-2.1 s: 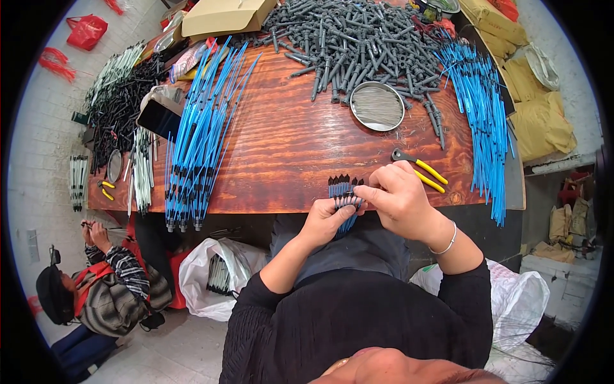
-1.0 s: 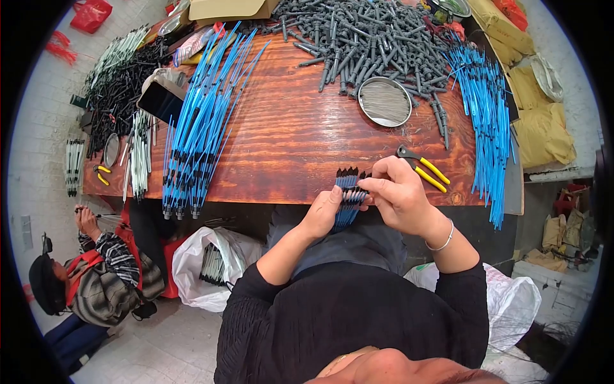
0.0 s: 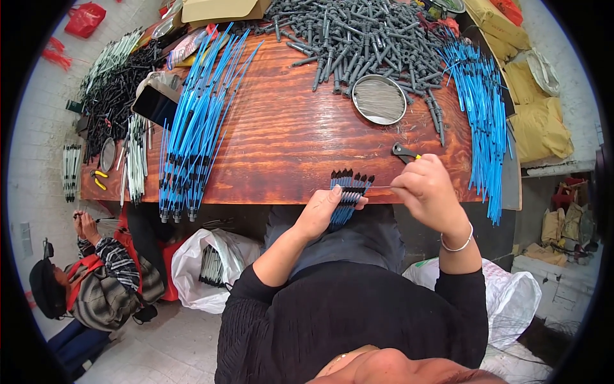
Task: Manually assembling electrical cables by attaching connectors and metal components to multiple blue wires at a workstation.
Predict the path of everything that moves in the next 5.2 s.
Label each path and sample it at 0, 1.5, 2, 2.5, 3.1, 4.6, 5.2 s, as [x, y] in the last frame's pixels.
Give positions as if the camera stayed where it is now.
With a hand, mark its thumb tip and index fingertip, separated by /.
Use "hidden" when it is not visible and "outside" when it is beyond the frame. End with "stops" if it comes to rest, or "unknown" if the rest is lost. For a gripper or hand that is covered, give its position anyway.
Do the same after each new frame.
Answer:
bundle of blue ribs with black connectors: [347, 196] [331, 197] [331, 199] stops
thin metal wire: [380, 187] [323, 197] [323, 199] [324, 199] [324, 199] [324, 202] [330, 202]
left hand: [339, 185]/[363, 199] [314, 195]/[342, 199] [316, 197]/[344, 200] unknown
right hand: [399, 192]/[401, 183] [393, 190]/[374, 181] [388, 190]/[366, 179] [383, 187]/[368, 180] [381, 190]/[377, 184] [360, 187]/[348, 183] [360, 196]/[341, 183]

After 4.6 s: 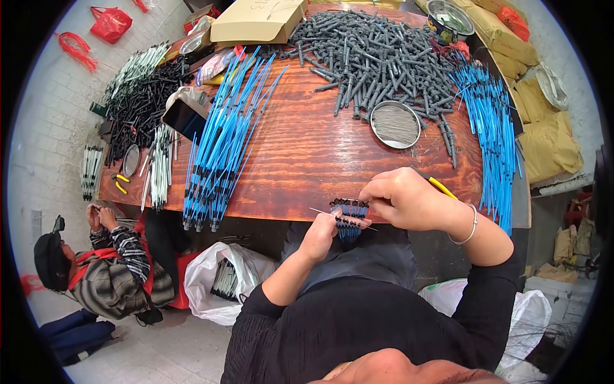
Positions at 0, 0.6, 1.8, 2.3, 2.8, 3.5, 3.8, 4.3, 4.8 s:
bundle of blue ribs with black connectors: [349, 218] [351, 218] [350, 215] [348, 216] [348, 216] [350, 217] [351, 216] [352, 211] [327, 237]
thin metal wire: [342, 219] [348, 218] [345, 217] [342, 219] [339, 220] [343, 222] [343, 213] [350, 208] [323, 285]
thin metal wire: hidden hidden [377, 193] [367, 199] [361, 200] [353, 202] [344, 199] [346, 193] [316, 267]
left hand: [337, 208]/[363, 222] [340, 207]/[368, 222] [323, 200]/[364, 216] [321, 200]/[362, 218] [321, 201]/[363, 219] [324, 202]/[364, 218] [325, 200]/[367, 213] [351, 223]/[370, 220] [343, 257]/[349, 249]
right hand: [377, 204]/[366, 199] [377, 212]/[360, 199] [397, 192]/[394, 190] [391, 199]/[390, 198] [393, 203]/[392, 202] [386, 203]/[385, 201] [379, 211]/[384, 206] [384, 215]/[391, 209] [376, 242]/[372, 193]

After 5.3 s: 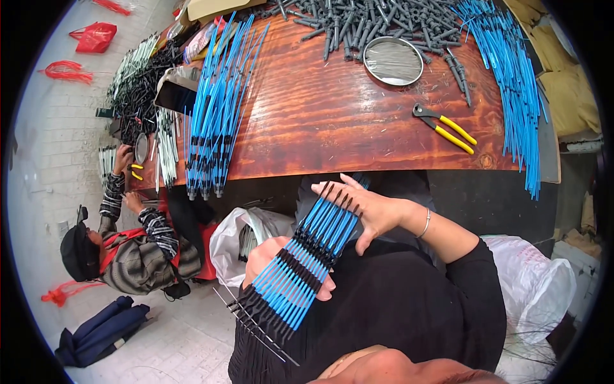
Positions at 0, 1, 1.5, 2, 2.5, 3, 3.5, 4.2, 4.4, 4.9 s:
bundle of blue ribs with black connectors: [302, 264] [358, 201] [351, 166] [339, 170] [350, 164] [353, 165] [355, 167] stops
thin metal wire: [261, 341] [360, 258] [361, 171] hidden hidden hidden [372, 195] [371, 200] [372, 204] [366, 198]
thin metal wire: [248, 324] [365, 240] [355, 158] hidden hidden hidden [362, 187] [362, 192] [364, 193] [358, 190]
left hand: [296, 301]/[306, 300] [368, 227]/[378, 219] [367, 186]/[373, 184] [354, 191]/[348, 175] [369, 189]/[373, 174] [370, 187]/[375, 171] [367, 190]/[376, 173] [366, 191]/[373, 174] [365, 190]/[373, 172] [365, 188]/[369, 164]
right hand: [358, 257]/[318, 198] [385, 126]/[339, 133] [405, 123]/[407, 119] [327, 157]/[357, 159] [339, 186]/[365, 186] [336, 208]/[360, 199] [366, 149]/[361, 142] [355, 160]/[345, 148] [365, 159]/[354, 145] [363, 143]/[354, 134]

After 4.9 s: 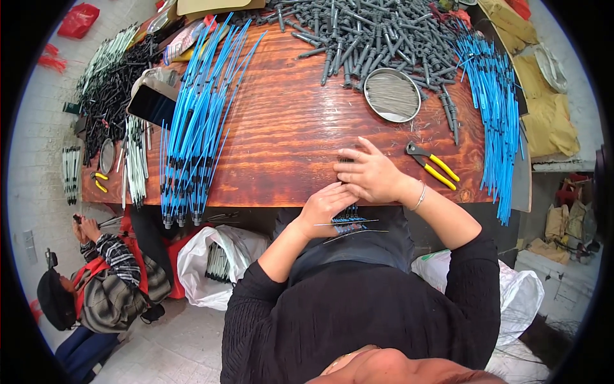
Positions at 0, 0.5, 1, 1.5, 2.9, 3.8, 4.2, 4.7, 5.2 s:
thin metal wire: hidden hidden [377, 165] hidden [358, 161] [357, 161] hidden hidden hidden
right hand: [354, 176]/[346, 167] [406, 100]/[407, 102] [392, 166]/[390, 167] unknown

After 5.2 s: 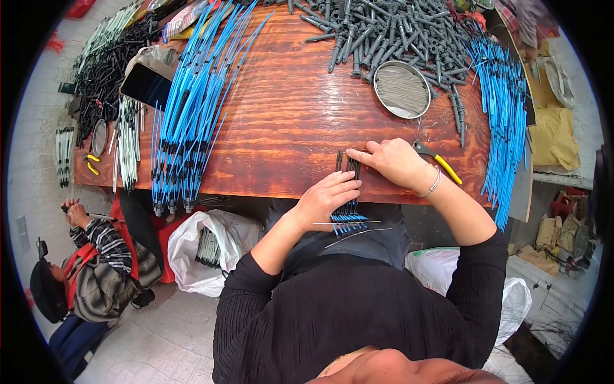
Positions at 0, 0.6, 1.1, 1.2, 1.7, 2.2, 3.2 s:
bundle of blue ribs with black connectors: [347, 194] [348, 194] [350, 193] [350, 193] [349, 193] [346, 194] [361, 214]
thin metal wire: hidden [364, 231] [368, 230] [368, 230] [363, 229] [354, 222] hidden
thin metal wire: hidden [350, 224] [355, 221] [356, 221] [352, 219] [344, 213] hidden
thin metal wire: hidden hidden [350, 152] [360, 154] [346, 152] [346, 150] [371, 191]
right hand: [374, 161]/[350, 150] [370, 171]/[352, 152] [367, 162]/[361, 151] [377, 162]/[377, 158] [369, 156]/[371, 153] [361, 223]/[360, 201] [349, 224]/[343, 210]

